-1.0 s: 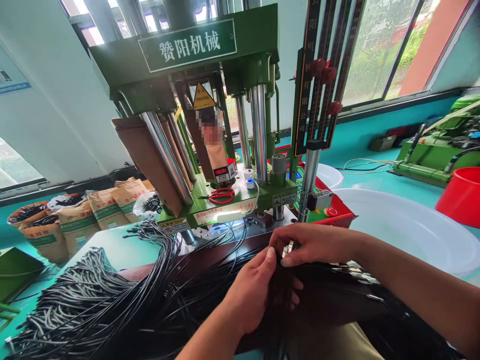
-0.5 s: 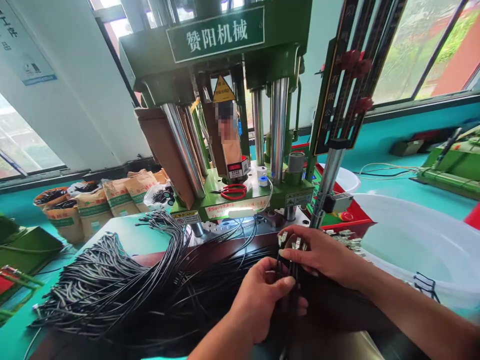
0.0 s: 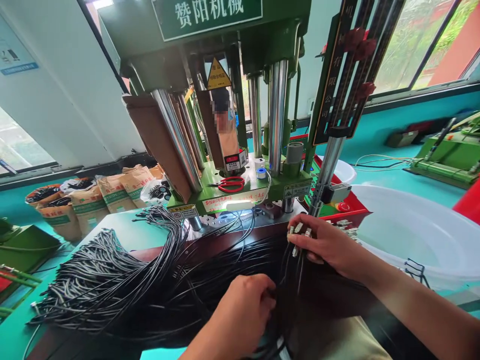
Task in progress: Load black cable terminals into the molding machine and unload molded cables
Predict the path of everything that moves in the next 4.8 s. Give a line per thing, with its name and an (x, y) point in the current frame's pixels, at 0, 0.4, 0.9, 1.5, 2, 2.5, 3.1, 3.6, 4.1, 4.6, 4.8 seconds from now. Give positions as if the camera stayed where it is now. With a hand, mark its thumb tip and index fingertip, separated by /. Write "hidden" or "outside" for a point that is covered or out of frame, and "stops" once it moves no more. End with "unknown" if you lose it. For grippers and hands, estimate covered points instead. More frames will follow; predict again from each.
bunch of black cables with metal terminals: (291, 272) (305, 271) (271, 280) (270, 282) (266, 290) (285, 294) (285, 295) (273, 286) (283, 287) (282, 284) (282, 280)
long metal fixture bar: (266, 212) (266, 212) (266, 212) (273, 223) (281, 235) (295, 262) (289, 263) (298, 260) (290, 257) (286, 257) (286, 253)
left hand: (275, 308)/(284, 301) (263, 272)/(260, 274) (276, 296)/(280, 283) (275, 286)/(274, 280) (283, 283)/(279, 283) (306, 294)/(300, 300) (306, 299)/(299, 307) (296, 282)/(293, 285) (301, 285)/(294, 289) (304, 285)/(294, 290) (303, 280)/(294, 287)
right hand: (289, 235)/(292, 232) (300, 240)/(296, 238) (264, 252)/(252, 247) (246, 227)/(245, 225) (294, 245)/(286, 242) (309, 271)/(291, 260) (304, 274)/(289, 263) (313, 274)/(299, 259) (306, 269)/(292, 258) (304, 272)/(290, 259) (304, 274)/(291, 261)

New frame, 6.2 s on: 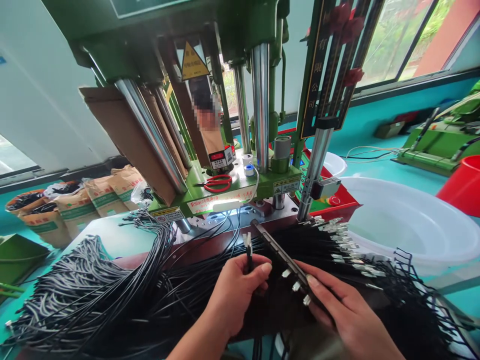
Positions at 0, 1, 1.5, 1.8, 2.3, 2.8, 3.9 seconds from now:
bunch of black cables with metal terminals: (253, 272) (265, 272) (265, 270) (258, 270) (264, 278) (267, 276) (275, 288)
long metal fixture bar: (287, 260) (288, 265) (285, 265) (297, 262) (294, 266) stops
left hand: (276, 266)/(272, 266) (280, 267)/(276, 270) (280, 267)/(277, 270) (264, 245)/(264, 252) (274, 262)/(271, 270) (276, 256)/(271, 263) (268, 251)/(270, 265)
right hand: (307, 276)/(295, 263) (308, 278)/(293, 265) (305, 281)/(290, 265) (318, 277)/(302, 265) (314, 279)/(300, 266) stops

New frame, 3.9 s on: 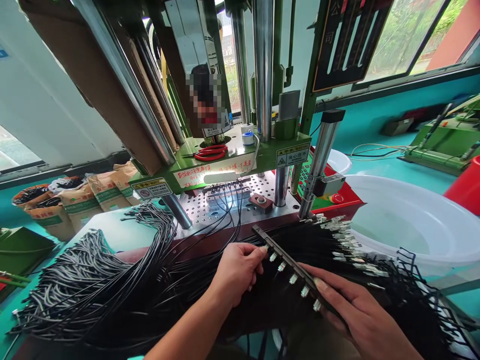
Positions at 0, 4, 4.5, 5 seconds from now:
bunch of black cables with metal terminals: (274, 285) (259, 254) stops
long metal fixture bar: (291, 263) (264, 224) (264, 224) hidden
bunch of black cables with molded ends: (231, 216) (236, 246) hidden hidden
long metal fixture bar: (227, 186) hidden hidden (215, 224)
left hand: (267, 248)/(269, 262) (244, 260)/(245, 268) unknown

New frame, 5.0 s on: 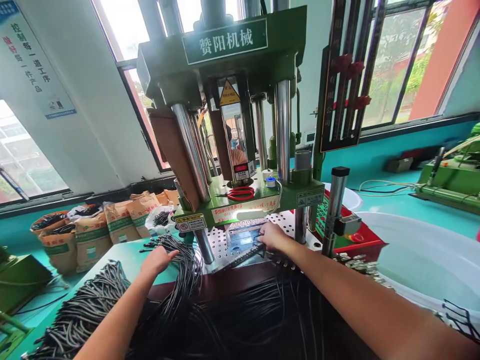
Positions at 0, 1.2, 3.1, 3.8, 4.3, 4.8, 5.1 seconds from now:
bunch of black cables with metal terminals: (296, 305) (300, 291) (261, 261) (251, 266) (255, 265) (259, 264) (261, 265)
long metal fixture bar: hidden (303, 257) (249, 228) hidden hidden hidden hidden
right hand: (256, 232)/(259, 232) outside/(442, 327) (256, 228)/(256, 227) (244, 236)/(246, 232) (249, 232)/(252, 228) (252, 227)/(256, 225) (260, 229)/(261, 228)

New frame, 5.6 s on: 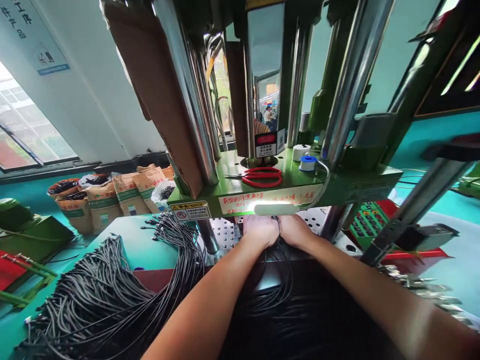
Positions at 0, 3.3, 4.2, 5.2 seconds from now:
left hand: (274, 219)/(271, 219) outside/(278, 348) (284, 356)/(296, 329) outside/(226, 330)
right hand: (275, 224)/(272, 223) (355, 304)/(333, 284) (266, 270)/(255, 248) outside/(259, 317)

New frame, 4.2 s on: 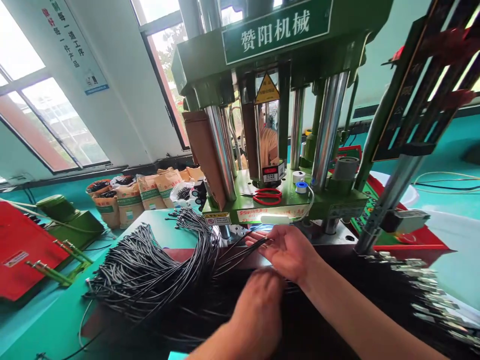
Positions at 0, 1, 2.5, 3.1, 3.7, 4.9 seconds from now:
bunch of black cables with metal terminals: hidden hidden (241, 295) (239, 294) (239, 313) (382, 345)
left hand: (280, 305)/(291, 289) (224, 322)/(236, 284) (214, 313)/(217, 308) (217, 338)/(223, 309) (214, 328)/(213, 325) outside
right hand: (267, 239)/(259, 225) (280, 340)/(262, 280) (261, 307)/(259, 301) (252, 291)/(254, 300) (260, 331)/(265, 328) (370, 304)/(358, 309)

